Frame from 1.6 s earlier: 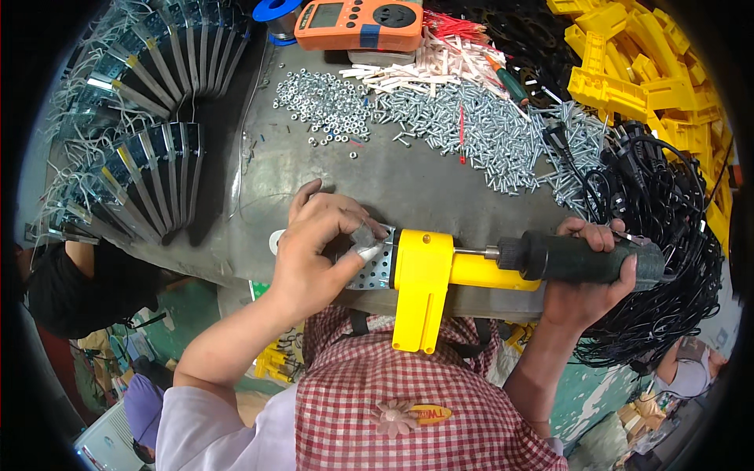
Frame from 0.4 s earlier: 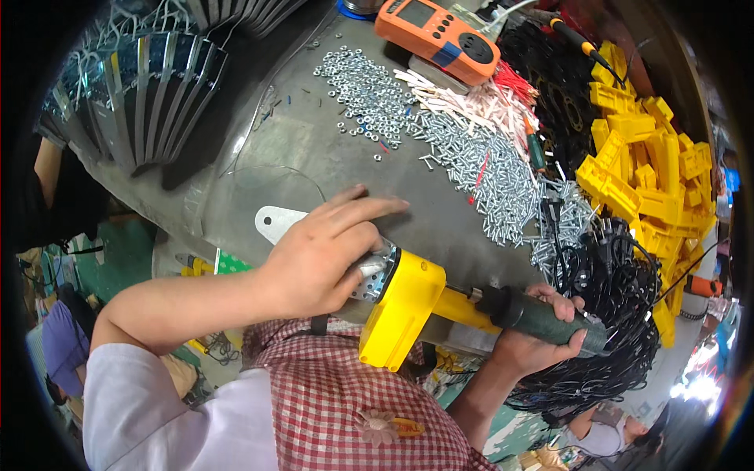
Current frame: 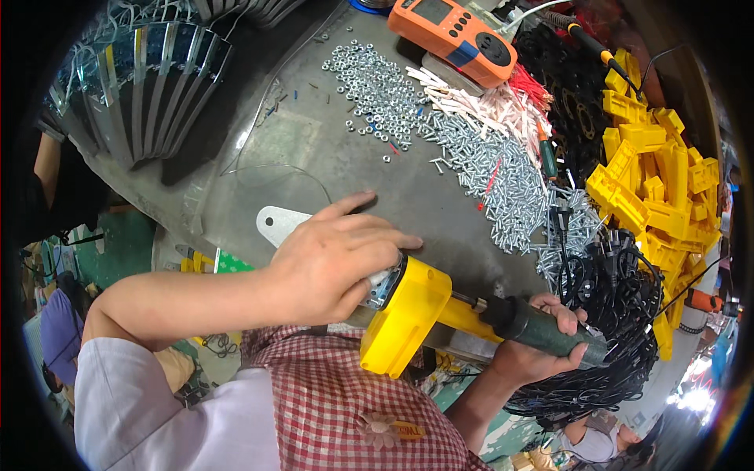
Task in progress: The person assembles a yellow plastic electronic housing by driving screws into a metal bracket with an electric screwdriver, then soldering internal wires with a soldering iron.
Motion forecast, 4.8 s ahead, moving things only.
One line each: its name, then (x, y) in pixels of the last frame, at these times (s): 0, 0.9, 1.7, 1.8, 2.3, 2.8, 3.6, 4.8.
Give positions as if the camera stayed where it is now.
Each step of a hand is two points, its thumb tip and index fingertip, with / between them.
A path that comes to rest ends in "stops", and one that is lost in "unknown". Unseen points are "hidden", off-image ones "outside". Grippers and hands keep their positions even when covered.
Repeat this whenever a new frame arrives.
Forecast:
assembled yellow welding tool with metal plate and cord: (415, 292) (401, 272) (271, 189) (264, 193) (276, 173) (304, 154) (265, 178) (253, 190)
dark green electric screwdriver: (540, 330) (671, 310) (670, 319) stops
left hand: (360, 273)/(381, 267) (321, 285)/(362, 226) (218, 254)/(211, 207) (217, 250)/(210, 205) (214, 220)/(219, 169) (202, 266)/(186, 243) (274, 294)/(276, 274) (244, 262)/(221, 240)
right hand: (584, 347)/(586, 318) (682, 309)/(697, 310) (481, 255)/(475, 251) (510, 164)/(509, 156) (517, 19)/(517, 13) (517, 32)/(516, 23) (279, 298)/(270, 283) (251, 140)/(252, 130)

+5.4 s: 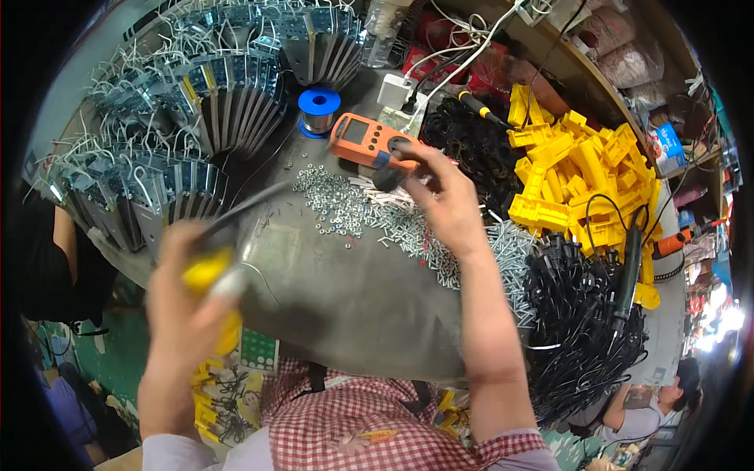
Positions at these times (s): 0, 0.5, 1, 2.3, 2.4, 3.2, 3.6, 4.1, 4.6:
assembled yellow welding tool with metal plate and cord: (210, 277) (184, 382) hidden hidden hidden hidden hidden hidden hidden
metal heating plate with perforated bracket: hidden hidden hidden (322, 318) (320, 315) (378, 330) stops
yellow plastic housing half: hidden hidden hidden (525, 205) (536, 213) (358, 241) (393, 275) (392, 294) (380, 293)
long silver screw: hidden hidden hidden hidden hidden hidden (478, 311) (485, 304) (462, 304)
left hand: (223, 279)/(205, 233) (180, 380)/(179, 370) (125, 232)/(103, 226) (370, 342)/(386, 297) (376, 342)/(393, 298) (339, 255)/(322, 216) (382, 294)/(378, 252) (389, 322)/(386, 284) (387, 313)/(379, 289)
right hand: (411, 173)/(407, 159) (484, 213)/(484, 191) (487, 247)/(496, 221) (493, 244)/(504, 202) (535, 212)/(547, 185) (484, 282)/(484, 271) (453, 306)/(458, 287) (464, 300)/(458, 285) (453, 306)/(459, 285)

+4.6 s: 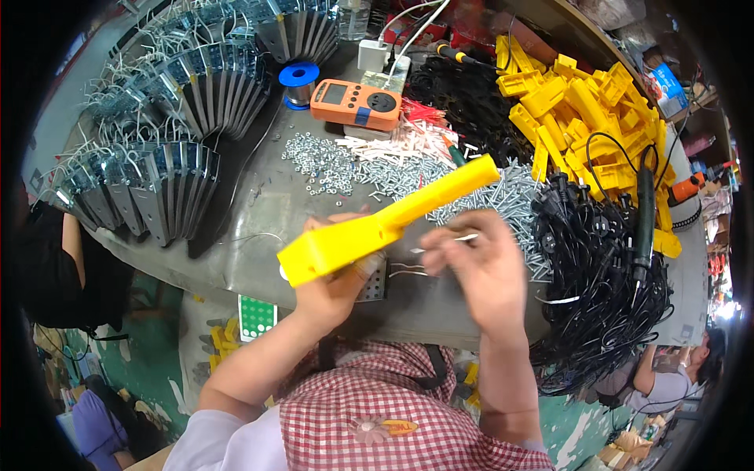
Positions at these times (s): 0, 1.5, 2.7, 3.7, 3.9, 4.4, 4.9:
dark green electric screwdriver: (644, 221) (644, 221) (655, 239) (521, 302) (518, 304) (513, 302) (511, 303)
metal heating plate with perforated bracket: (370, 280) (366, 254) (303, 272) (302, 277) (312, 280) (331, 290) (344, 299)
yellow plastic housing half: (365, 235) (409, 253) (392, 285) (398, 296) (407, 297) (399, 295) (399, 296)
left hand: (379, 260)/(365, 232) (406, 291)/(394, 209) (363, 311)/(374, 256) (368, 325)/(385, 269) (377, 331)/(385, 266) (328, 224)/(336, 218) (353, 291)/(343, 278)
right hand: (443, 242)/(449, 221) (463, 283)/(451, 241) (655, 219)/(661, 219) (568, 309)/(556, 285) (569, 311)/(557, 284) (559, 309)/(549, 281) (559, 311)/(549, 289)

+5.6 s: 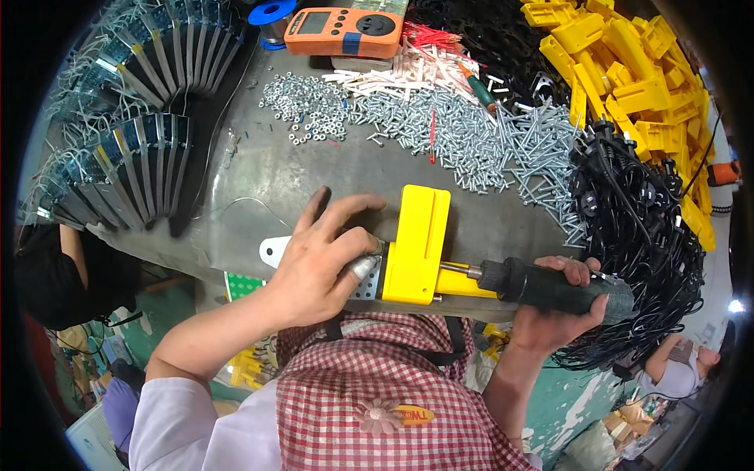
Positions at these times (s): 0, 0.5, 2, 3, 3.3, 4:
dark green electric screwdriver: (551, 291) (555, 281) (542, 298) (535, 295) (536, 297) (538, 301)
metal heating plate with perforated bracket: (348, 268) (344, 257) (337, 248) (331, 238) (334, 236) (334, 232)
yellow plastic housing half: (415, 265) (415, 256) (420, 249) (409, 249) stops
left hand: (359, 262)/(371, 248) (367, 254)/(378, 226) (377, 282)/(393, 209) (349, 277)/(338, 274) (352, 276)/(344, 275) (353, 281)/(358, 266)
right hand: (607, 296)/(598, 264) (614, 293)/(604, 256) (594, 312)/(591, 273) (596, 303)/(586, 268) (596, 307)/(586, 276) (593, 312)/(585, 280)

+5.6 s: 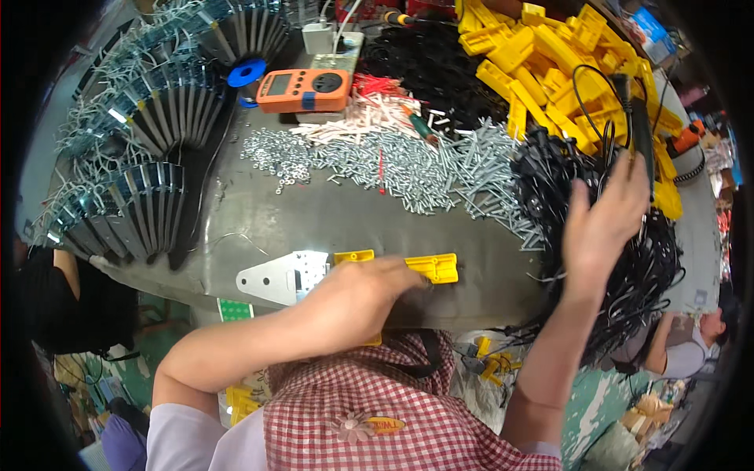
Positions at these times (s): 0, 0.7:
left hand: (390, 293)/(423, 264) (326, 137)/(340, 127)
right hand: (577, 170)/(604, 146) (460, 293)/(465, 280)

